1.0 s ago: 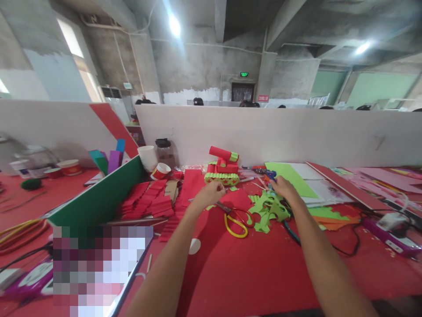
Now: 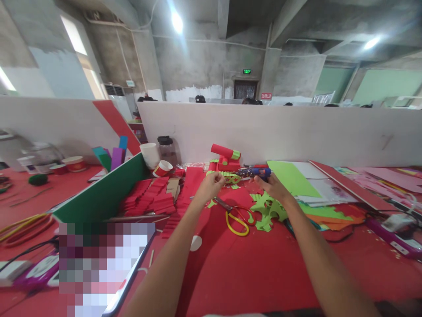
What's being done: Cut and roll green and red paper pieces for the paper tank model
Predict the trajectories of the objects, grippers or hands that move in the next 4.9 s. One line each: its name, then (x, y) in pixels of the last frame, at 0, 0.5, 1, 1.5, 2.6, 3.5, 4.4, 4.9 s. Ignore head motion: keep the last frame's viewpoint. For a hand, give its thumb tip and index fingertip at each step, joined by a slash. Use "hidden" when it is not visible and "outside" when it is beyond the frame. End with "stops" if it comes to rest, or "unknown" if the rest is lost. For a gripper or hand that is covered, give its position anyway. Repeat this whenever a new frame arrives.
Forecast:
blue hot glue gun: (261, 173) (257, 179) (255, 180) stops
right hand: (254, 177)/(251, 180) (248, 184)/(253, 186) stops

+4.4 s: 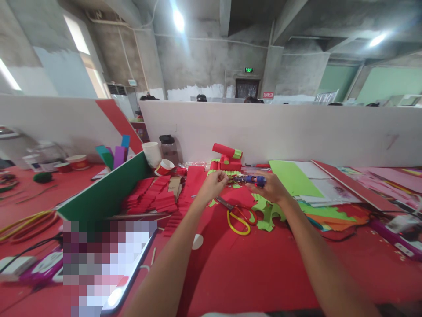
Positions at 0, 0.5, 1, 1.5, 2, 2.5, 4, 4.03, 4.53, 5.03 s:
blue hot glue gun: (256, 180) (256, 180) (256, 180) (256, 180) (256, 180) (256, 180) (267, 173) (267, 174) (262, 186) (264, 184)
right hand: (248, 186)/(254, 187) (248, 186)/(254, 186) (247, 186)/(255, 187) (248, 185)/(255, 187) (248, 185)/(254, 186) (248, 185)/(255, 186) (264, 186)/(266, 184) (263, 187)/(266, 185) (261, 197)/(266, 194) (258, 192)/(263, 190)

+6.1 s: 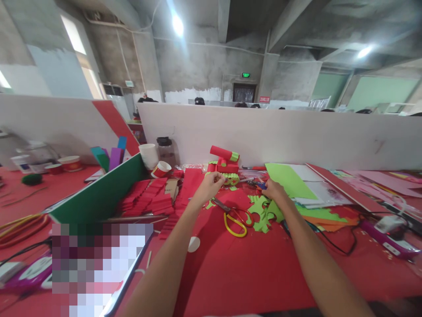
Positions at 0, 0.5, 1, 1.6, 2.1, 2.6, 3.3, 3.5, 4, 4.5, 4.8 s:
red and green paper tank model: (224, 166) (224, 166) (224, 167) (225, 175) (224, 176) (224, 178) (226, 178) (225, 178) (226, 178) (225, 186) (224, 185)
left hand: (226, 179)/(224, 184) (223, 179)/(223, 183) (221, 178)/(221, 181) (216, 176)/(214, 179) (216, 175)/(213, 179) (216, 175)/(215, 180) (215, 175)/(213, 180) (214, 174)/(212, 179) (208, 172)/(208, 176) (209, 171)/(209, 174) (209, 170)/(210, 172)
right hand: (263, 191)/(266, 187) (252, 167)/(254, 162) (229, 162)/(226, 153) (222, 153)/(224, 150) (230, 167)/(222, 158) (228, 171)/(220, 164) (227, 171)/(220, 167) (228, 171)/(222, 166) (231, 170)/(228, 164) (233, 178)/(230, 169) (232, 177)/(229, 169)

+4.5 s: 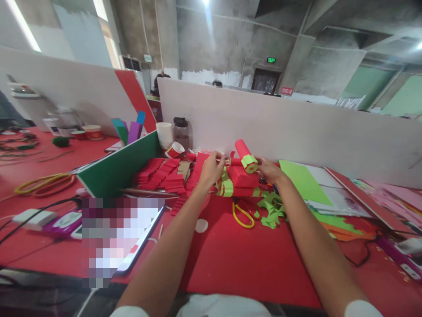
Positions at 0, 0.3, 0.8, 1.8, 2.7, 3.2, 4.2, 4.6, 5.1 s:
red and green paper tank model: (241, 176) (241, 175) (242, 176) (242, 176) (245, 178) (244, 179) (253, 173) (247, 167) (239, 158)
small green paper circle with red star: hidden hidden hidden hidden (237, 164) (236, 165) (249, 160) (245, 155) (240, 149)
left hand: (224, 159)/(224, 161) (225, 158)/(225, 160) (225, 158)/(226, 160) (230, 160)/(230, 162) (236, 165)/(237, 165) (238, 166)/(235, 167) (228, 158)/(226, 157) (239, 170)/(229, 160) (228, 163)/(220, 156)
right hand: (247, 170)/(245, 159) (246, 168)/(244, 159) (247, 168)/(245, 161) (248, 169)/(253, 167) (253, 174)/(249, 164) (252, 172)/(248, 164) (263, 168)/(260, 160) (255, 160)/(255, 153) (254, 154)/(254, 148)

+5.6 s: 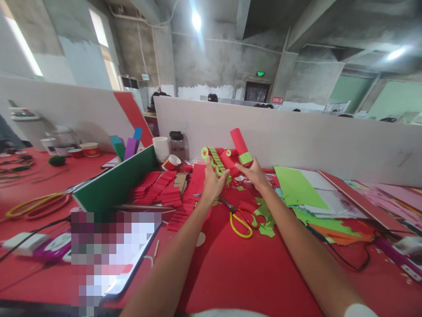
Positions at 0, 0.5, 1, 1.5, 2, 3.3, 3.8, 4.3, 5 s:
red and green paper tank model: (228, 160) (236, 164) (243, 162) (244, 164) (244, 165) (219, 157) (227, 157) (219, 157) (201, 163)
small green paper circle with red star: (229, 152) (242, 157) (252, 166) (256, 167) (255, 165) hidden hidden hidden hidden
left hand: (230, 171)/(213, 157) (231, 172)/(213, 158) (229, 166)/(219, 159) (235, 170)/(224, 168) (236, 175)/(223, 165) (209, 167)/(200, 165) (214, 164)/(208, 163) (234, 197)/(231, 198) (232, 201)/(231, 202)
right hand: (238, 166)/(244, 155) (250, 165)/(255, 157) (257, 167)/(260, 157) (257, 165)/(261, 155) (256, 164)/(259, 154) unknown

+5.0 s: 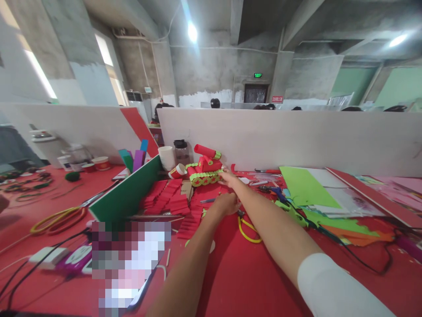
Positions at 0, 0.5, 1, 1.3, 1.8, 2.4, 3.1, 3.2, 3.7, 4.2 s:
left hand: (238, 206)/(238, 206) (239, 207)/(238, 205) (238, 208)/(237, 208) (236, 207)/(233, 207) (222, 200)/(222, 197) (225, 195)/(223, 196) (230, 192)/(230, 193) (230, 191)/(230, 192) (232, 194)/(233, 195) (233, 196)/(232, 196)
right hand: (218, 169)/(218, 170) (217, 169)/(217, 169) (218, 171)/(218, 171) (223, 168)/(224, 167) (242, 195)/(240, 191) (292, 191)/(290, 191) (326, 224)/(309, 218) (321, 220)/(310, 220) (312, 215)/(307, 213) (322, 203)/(314, 201)

